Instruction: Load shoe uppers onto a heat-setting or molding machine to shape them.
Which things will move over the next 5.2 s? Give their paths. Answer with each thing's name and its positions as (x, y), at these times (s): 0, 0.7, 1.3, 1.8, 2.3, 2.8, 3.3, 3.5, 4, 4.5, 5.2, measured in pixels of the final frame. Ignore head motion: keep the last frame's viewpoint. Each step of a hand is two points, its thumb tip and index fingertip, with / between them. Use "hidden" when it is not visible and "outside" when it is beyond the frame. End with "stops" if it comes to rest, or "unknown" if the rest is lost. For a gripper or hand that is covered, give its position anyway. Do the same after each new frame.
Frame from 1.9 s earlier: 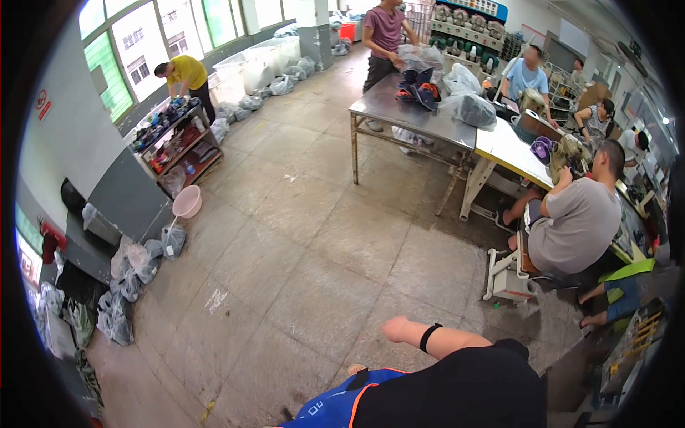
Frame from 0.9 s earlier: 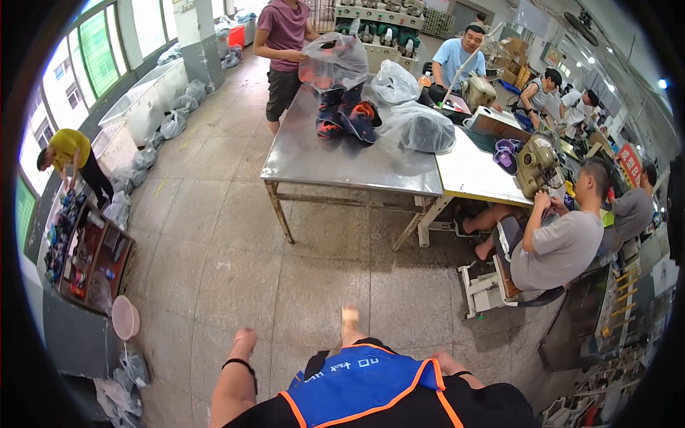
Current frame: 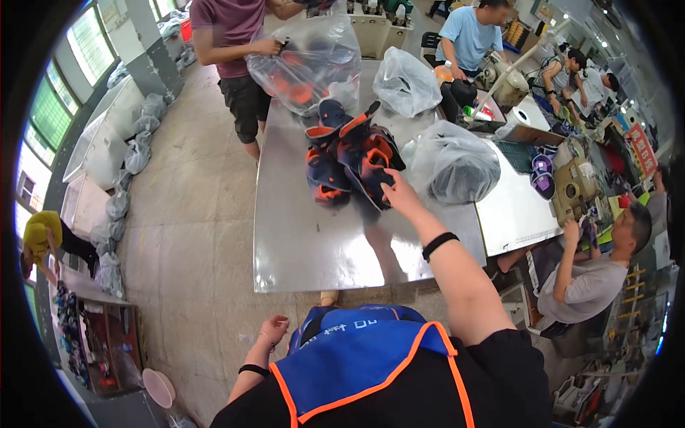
bunch of navy and orange shoe uppers: (348, 158) (348, 158) (348, 158) (348, 158) (348, 158) (363, 137) (399, 107) (447, 121) (542, 393) outside hidden
navy and orange shoe upper: hidden hidden hidden hidden hidden (376, 121) (430, 114) (485, 155) outside hidden hidden
left hand: (289, 321)/(287, 320) (280, 248)/(281, 248) (282, 247)/(283, 249) (263, 186)/(264, 196) (320, 133)/(312, 139) (351, 126)/(346, 142) (387, 119)/(384, 112) (431, 144)/(431, 134) (514, 398)/(522, 384) outside unknown
right hand: (383, 187)/(387, 175) (476, 190)/(453, 201) (483, 194)/(459, 195) (459, 157)/(456, 153) (409, 110)/(424, 104) (379, 132)/(393, 126) (417, 136)/(446, 123) (462, 172)/(501, 160) (513, 407)/(546, 404) outside unknown

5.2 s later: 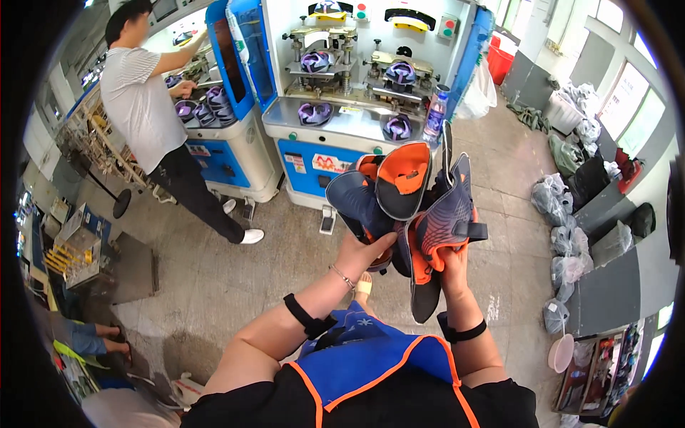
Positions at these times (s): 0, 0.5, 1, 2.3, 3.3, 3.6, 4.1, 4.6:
bunch of navy and orange shoe uppers: (401, 209) (360, 115) (342, 117) (350, 112) stops
navy and orange shoe upper: (444, 219) (381, 115) (356, 109) (396, 25) (419, 24) stops
black and purple shoe upper: (400, 73) (400, 73) (400, 73) (400, 73) (400, 73) (400, 73) (408, 83) (407, 94)
left hand: (392, 239)/(383, 225) (349, 120)/(347, 122) (332, 116)/(329, 120) (333, 49)/(346, 55) (299, 82)/(305, 87) (320, 97)/(318, 99) (356, 137)/(362, 134) (357, 138)/(359, 136)
right hand: (440, 247)/(465, 209) (378, 119)/(391, 105) (360, 111)/(366, 94) (391, 31)/(399, 29) (434, 39)/(429, 43) (403, 80)/(408, 78) (396, 76)/(405, 77) (432, 176)/(414, 183)

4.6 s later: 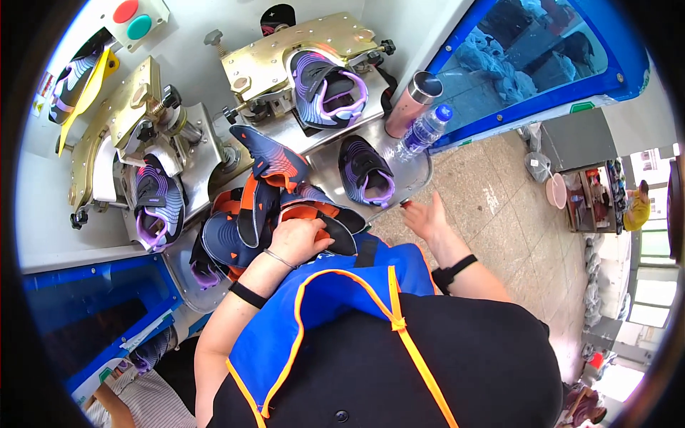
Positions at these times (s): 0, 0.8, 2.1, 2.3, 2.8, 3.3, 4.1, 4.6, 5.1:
black and purple shoe upper: (326, 91) (401, 66) (198, 267) (210, 260) (198, 272) (191, 273) stops
black and purple shoe upper: (158, 203) (158, 203) (158, 203) (158, 203) (158, 203) (158, 203) (158, 203) (158, 203) (144, 207)
left hand: (329, 243)/(321, 228) (292, 276)/(285, 263) (213, 293)/(199, 287) (210, 293)/(202, 285) (196, 297)/(189, 292) (216, 295)/(189, 281) (223, 268)/(211, 261) (237, 268)/(232, 269) (206, 315)/(207, 317)
right hand: (431, 191)/(407, 202) (429, 61)/(409, 71) (226, 303)/(212, 299) (224, 296)/(212, 289) (215, 309)/(197, 305) (218, 291)/(200, 275) (322, 88)/(312, 77) (72, 113)/(76, 101) (158, 243)/(152, 221)

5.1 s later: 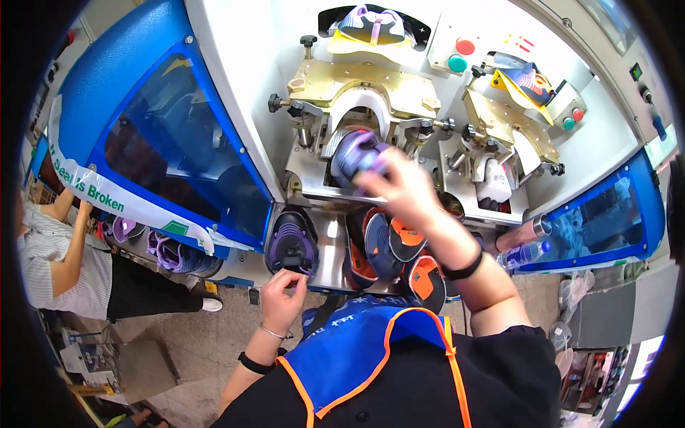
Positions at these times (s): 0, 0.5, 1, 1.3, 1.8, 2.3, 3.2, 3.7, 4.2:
black and purple shoe upper: (360, 158) (508, 268) (477, 251) (489, 254) stops
black and purple shoe upper: (370, 25) (370, 25) (370, 25) (370, 25) (370, 30) (348, 170) (354, 157) (356, 168) (344, 165)
left hand: (304, 277)/(303, 279) (340, 263)/(337, 264) (382, 271)/(380, 271) (357, 269)/(354, 270) (354, 276)/(353, 274) (328, 201)/(341, 197) (339, 182)/(354, 182) (337, 192)/(351, 194) (327, 196)/(337, 197)
right hand: (371, 191)/(381, 174) (511, 292)/(520, 286) (470, 284)/(482, 273) (498, 268)/(513, 250) (370, 31)/(380, 24) (348, 214)/(355, 198) (352, 189)/(356, 168) (394, 216)/(406, 194) (472, 275)/(478, 270)

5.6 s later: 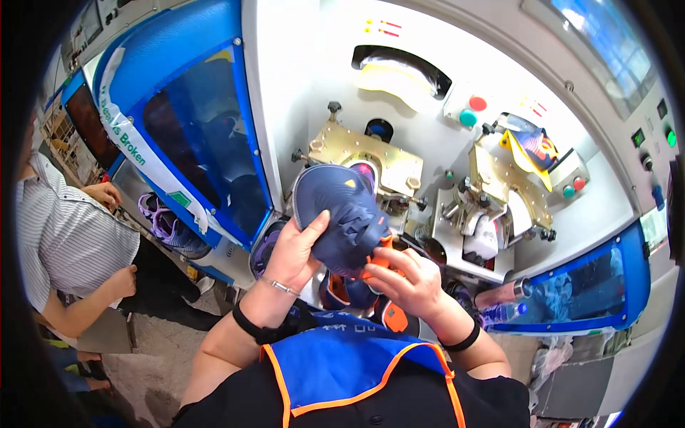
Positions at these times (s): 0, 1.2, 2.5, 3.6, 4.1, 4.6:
navy and orange shoe upper: (532, 144) (532, 144) (492, 250) (484, 238) stops
navy and orange shoe upper: (345, 219) (402, 74) stops
left hand: (323, 212)/(328, 199) (311, 248)/(319, 254) (423, 299)/(428, 303) (470, 251)/(471, 258) (467, 250)/(468, 260) (472, 250)/(468, 262)
right hand: (372, 284)/(372, 265) (426, 141)/(436, 133) (481, 286)/(486, 288) (479, 254)/(487, 241) stops

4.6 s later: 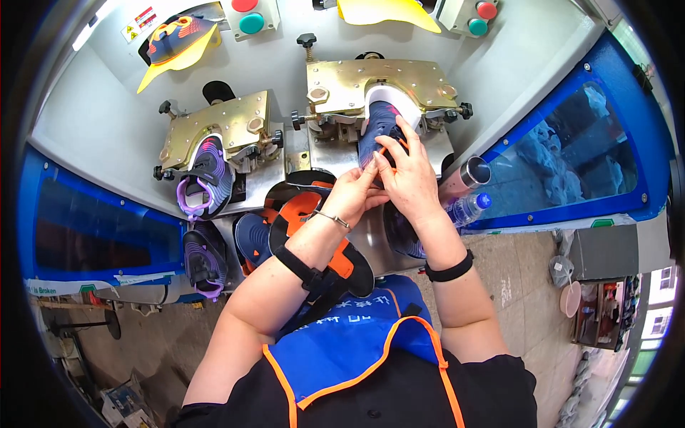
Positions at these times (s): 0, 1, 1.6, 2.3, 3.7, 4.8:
navy and orange shoe upper: (383, 134) (391, 146) stops
navy and orange shoe upper: hidden (335, 260) (330, 213) outside outside hidden
left hand: (373, 158)/(382, 172) (299, 193)/(308, 194) (316, 244)/(329, 231) (249, 226)/(274, 211) (224, 291)/(215, 286) (222, 277)/(212, 268)
right hand: (378, 159)/(383, 141) (355, 254)/(356, 240) (348, 258)/(343, 243) (398, 2)/outside (312, 247)/(315, 259) (278, 287)/(285, 290)

